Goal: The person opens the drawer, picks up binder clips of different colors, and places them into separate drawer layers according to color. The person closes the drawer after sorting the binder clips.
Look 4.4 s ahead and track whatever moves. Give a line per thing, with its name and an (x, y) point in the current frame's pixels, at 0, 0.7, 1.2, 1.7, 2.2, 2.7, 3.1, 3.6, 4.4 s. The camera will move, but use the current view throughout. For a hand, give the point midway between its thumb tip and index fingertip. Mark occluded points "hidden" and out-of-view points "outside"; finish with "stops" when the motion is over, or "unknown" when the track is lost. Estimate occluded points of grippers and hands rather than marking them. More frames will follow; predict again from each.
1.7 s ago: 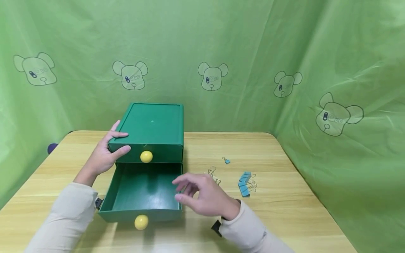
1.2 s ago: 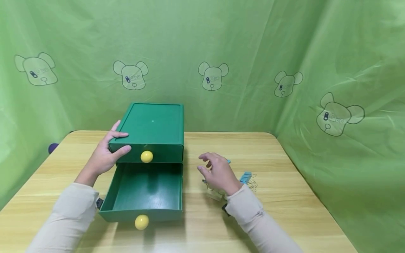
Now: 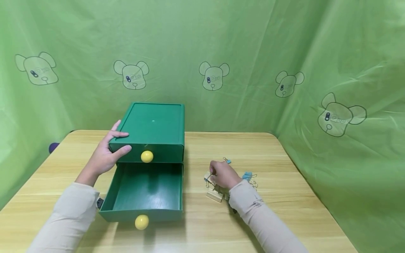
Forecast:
pair of yellow binder clips: (209, 178) (209, 175) (208, 172) (207, 170) (205, 169) (201, 168) (197, 169) (189, 171) (173, 177)
right hand: (222, 175) (221, 171) (219, 168) (219, 167) (216, 166) (213, 164) (208, 165) (199, 168) (184, 174)

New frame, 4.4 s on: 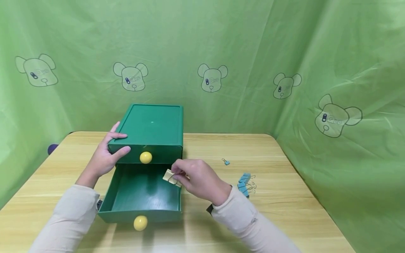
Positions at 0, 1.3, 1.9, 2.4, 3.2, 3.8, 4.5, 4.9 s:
pair of yellow binder clips: (171, 178) (164, 200) stops
right hand: (183, 175) (176, 183) (191, 176) (205, 174) (215, 183) (218, 191) stops

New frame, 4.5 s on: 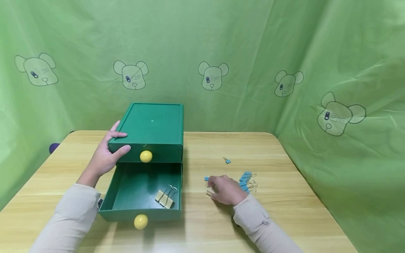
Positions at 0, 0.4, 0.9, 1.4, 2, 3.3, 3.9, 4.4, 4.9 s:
large yellow binder clip: (212, 193) (211, 189) (210, 185) (205, 181) (200, 176) (197, 175) (189, 174) (180, 176) (173, 177)
right hand: (220, 191) (218, 188) (216, 184) (212, 180) (207, 175) (203, 175) (197, 173) (186, 176) (180, 177)

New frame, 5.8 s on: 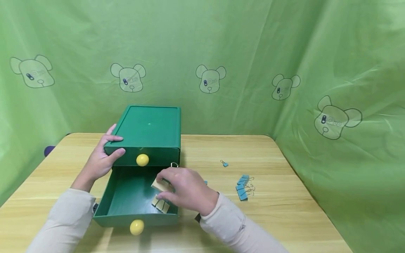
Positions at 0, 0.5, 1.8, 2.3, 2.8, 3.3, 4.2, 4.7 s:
large yellow binder clip: (160, 186) (158, 191) (153, 208) stops
small yellow binder clip: hidden hidden (223, 200) (223, 200) (223, 199) (222, 198) (221, 190) (218, 185)
right hand: (168, 188) (167, 188) (212, 163) (205, 169) (216, 183) (228, 197) (229, 189) (224, 183)

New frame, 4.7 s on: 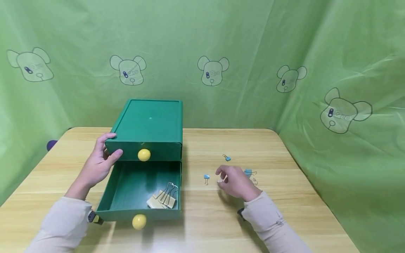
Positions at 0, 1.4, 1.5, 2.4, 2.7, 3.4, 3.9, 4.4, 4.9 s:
small yellow binder clip: (221, 180) (207, 173) (204, 172) (188, 172) (182, 172) (174, 171) (153, 188) stops
right hand: (227, 178) (213, 171) (211, 170) (196, 170) (189, 169) (181, 168) (188, 163) (192, 179) (190, 182)

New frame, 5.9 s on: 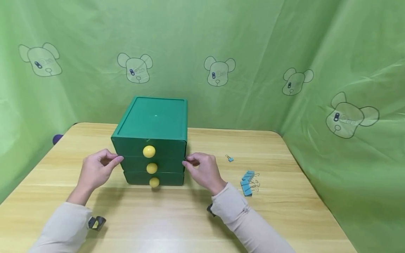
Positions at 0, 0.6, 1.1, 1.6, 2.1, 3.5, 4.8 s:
green bottom drawer with yellow knob: (154, 179) (154, 179) (154, 180) (153, 182) (152, 192) (150, 202) (150, 203)
left hand: (132, 159) (136, 128) (145, 131) stops
right hand: (194, 162) (174, 181) (166, 185) (164, 190) (160, 215) (162, 233) (206, 171)

